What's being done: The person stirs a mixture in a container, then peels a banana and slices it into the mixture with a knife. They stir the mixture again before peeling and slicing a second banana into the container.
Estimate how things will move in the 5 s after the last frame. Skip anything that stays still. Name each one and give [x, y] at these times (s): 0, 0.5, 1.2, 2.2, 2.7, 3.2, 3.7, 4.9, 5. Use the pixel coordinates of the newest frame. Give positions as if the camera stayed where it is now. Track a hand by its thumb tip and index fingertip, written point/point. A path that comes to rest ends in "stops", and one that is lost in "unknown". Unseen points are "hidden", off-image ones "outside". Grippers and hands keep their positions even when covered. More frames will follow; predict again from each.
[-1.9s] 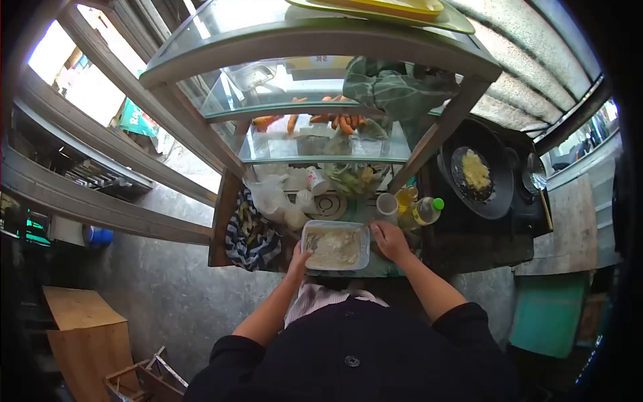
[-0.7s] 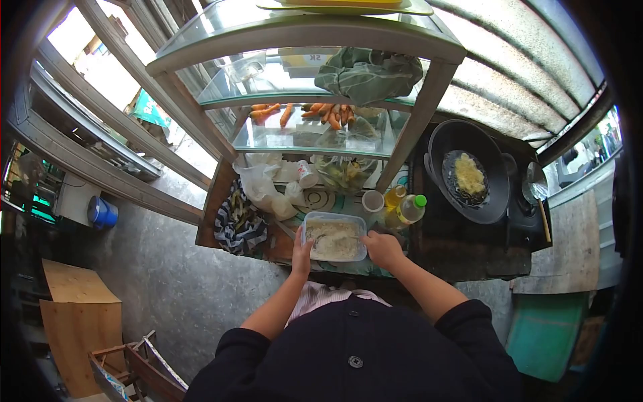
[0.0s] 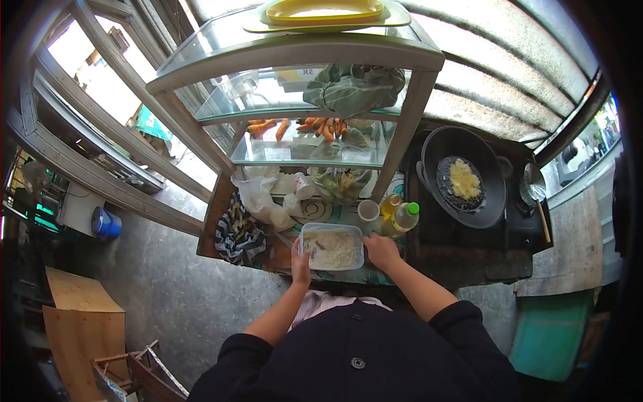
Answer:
metal spoon: [359, 239] [356, 244] hidden [346, 231] [337, 233] [328, 245] [337, 238] [365, 243] [362, 256]
left hand: [307, 250]/[301, 238] [310, 244]/[301, 235] [309, 240]/[301, 228] [312, 244]/[304, 230] [312, 241]/[305, 228] [308, 241]/[305, 230] [312, 244]/[304, 230] [313, 240]/[306, 226] [312, 239]/[305, 224]
right hand: [370, 247]/[366, 242] [364, 247]/[360, 245] [364, 235]/[361, 229] [362, 245]/[356, 240] [350, 240]/[348, 237] [339, 251]/[334, 245] [354, 249]/[348, 244] [375, 248]/[374, 246] [371, 260]/[370, 258]

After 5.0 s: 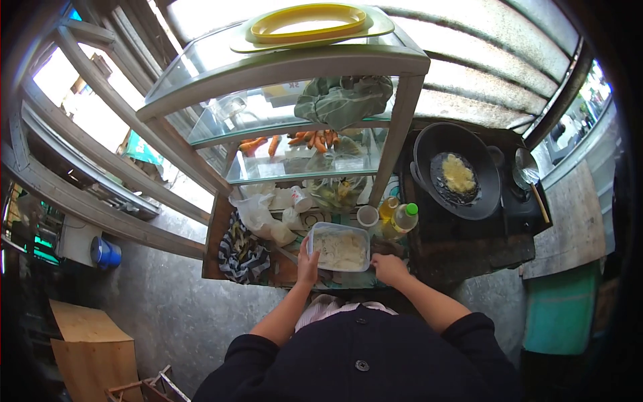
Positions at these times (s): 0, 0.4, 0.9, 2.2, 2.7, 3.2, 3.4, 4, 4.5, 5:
clear rectangular plastic container of batter: [339, 247] [340, 248] [337, 249] [322, 250] [331, 254] [332, 256] [331, 256] [270, 259] [210, 244] [229, 222]
metal spoon: [366, 261] [369, 263] [362, 275] [349, 258] [349, 258] [349, 258] [349, 258] [312, 243] [263, 210] [260, 216]
small white cup with red print: [300, 200] [300, 200] [300, 200] [437, 272] [511, 245] [509, 249] stops
left hand: [316, 250]/[307, 237] [318, 246]/[317, 229] [316, 244]/[318, 227] [297, 249]/[305, 243] [310, 263]/[311, 256] [313, 268]/[310, 261] [309, 271]/[306, 262] [251, 282]/[240, 269] [190, 270]/[185, 253] [206, 245]/[202, 229]
right hand: [376, 265]/[374, 263] [373, 267]/[373, 264] [359, 279]/[358, 277] [451, 277]/[454, 273] [510, 250]/[512, 247] [508, 260]/[515, 249] [488, 269]/[496, 258] [313, 259]/[306, 247] [248, 224]/[243, 223] [245, 230]/[241, 225]

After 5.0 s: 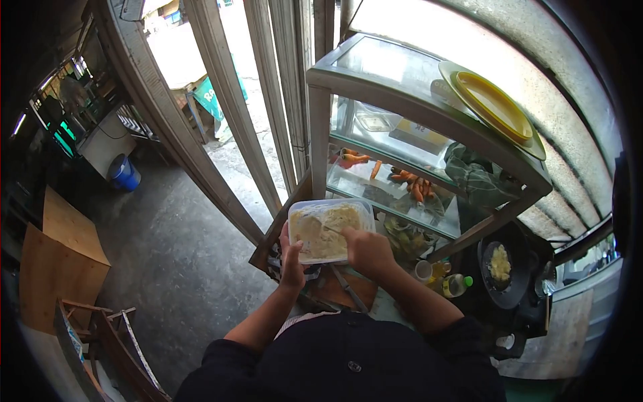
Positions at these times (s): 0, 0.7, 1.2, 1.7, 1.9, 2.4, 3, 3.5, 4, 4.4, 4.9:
clear rectangular plastic container of batter: [331, 230] [365, 251] [361, 272] [337, 289] [350, 291] [355, 285] [365, 290] [385, 290] [389, 289] stops
metal spoon: [330, 228] [346, 227] [337, 237] [359, 241] [338, 269] [362, 267] [376, 255] [385, 270] [392, 282] [384, 287] [390, 284]
left hand: [299, 244]/[291, 222] [330, 272]/[314, 241] [327, 302]/[307, 269] [300, 322]/[285, 291] [312, 321]/[294, 290] [322, 316]/[302, 286] [341, 316]/[317, 292] [362, 305]/[345, 282] [369, 296]/[356, 278] [366, 292]/[356, 278] [368, 286]/[361, 272]
right hand: [351, 248]/[347, 241] [395, 255]/[391, 249] [387, 276]/[382, 271] [404, 283]/[391, 277] [390, 301]/[377, 297] [421, 292]/[408, 288] [425, 286]/[416, 281] [428, 300]/[424, 297] [423, 293]/[420, 290] [410, 291]/[410, 289] [417, 291]/[415, 289]

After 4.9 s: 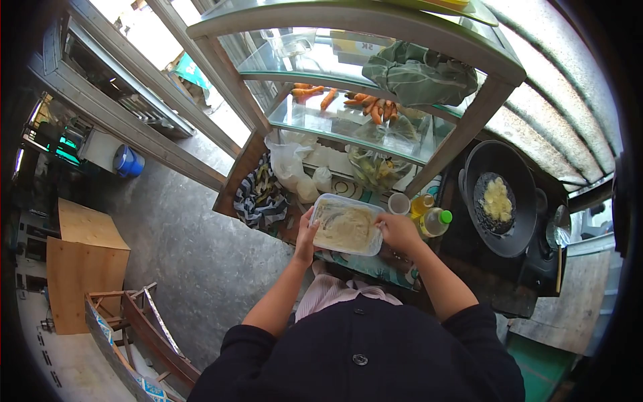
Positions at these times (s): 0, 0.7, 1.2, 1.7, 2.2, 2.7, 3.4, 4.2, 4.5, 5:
metal spoon: [373, 223] [352, 224] [376, 228] [368, 239] [370, 240] [371, 245] [378, 236] [383, 230] [377, 240] [379, 241]
left hand: [316, 220]/[313, 206] [318, 224]/[318, 210] [320, 229]/[314, 212] [316, 228]/[308, 214] [327, 223]/[316, 207] [329, 224]/[317, 204] [334, 219]/[324, 198] stops
right hand: [379, 227]/[378, 225] [371, 231]/[369, 226] [387, 230]/[384, 225] [376, 237]/[376, 235] [379, 241]/[377, 239] [381, 247]/[380, 246] [387, 236]/[389, 235] [390, 238]/[391, 237] [387, 243]/[389, 243] [386, 237]/[385, 236]

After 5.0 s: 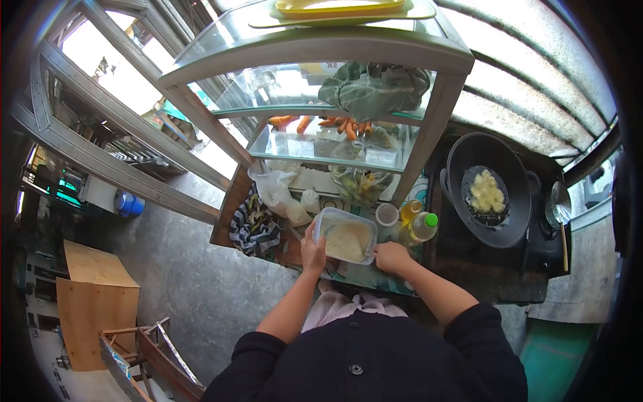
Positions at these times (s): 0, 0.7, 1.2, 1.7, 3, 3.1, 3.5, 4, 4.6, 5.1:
metal spoon: [370, 253] [373, 247] [372, 255] [371, 260] [373, 253] [372, 251] [373, 254] [375, 247] [375, 243] [354, 250]
right hand: [376, 249]/[376, 248] [387, 246]/[386, 244] [387, 250]/[386, 250] [383, 260]/[382, 260] [384, 251]/[384, 253] [382, 254]/[382, 256] [384, 256]/[380, 258] [386, 250]/[383, 251] [382, 257]/[380, 259] [374, 256]/[361, 249]

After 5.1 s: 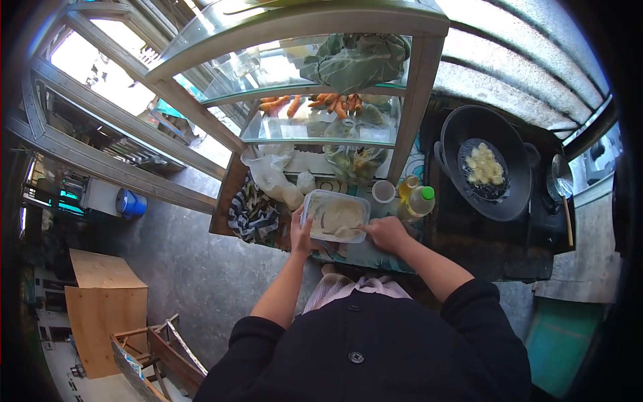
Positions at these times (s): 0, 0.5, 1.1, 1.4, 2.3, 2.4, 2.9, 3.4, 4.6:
metal spoon: [352, 228] [357, 223] [348, 225] [343, 227] [354, 216] [342, 206] [332, 206] [366, 213] [357, 221]
right hand: [373, 233]/[359, 227] [380, 229]/[367, 222] [377, 229]/[365, 224] [363, 230]/[351, 229] [369, 221]/[356, 217] [363, 214]/[349, 204] [353, 216]/[337, 206] [382, 231]/[375, 222] [369, 227]/[360, 225]

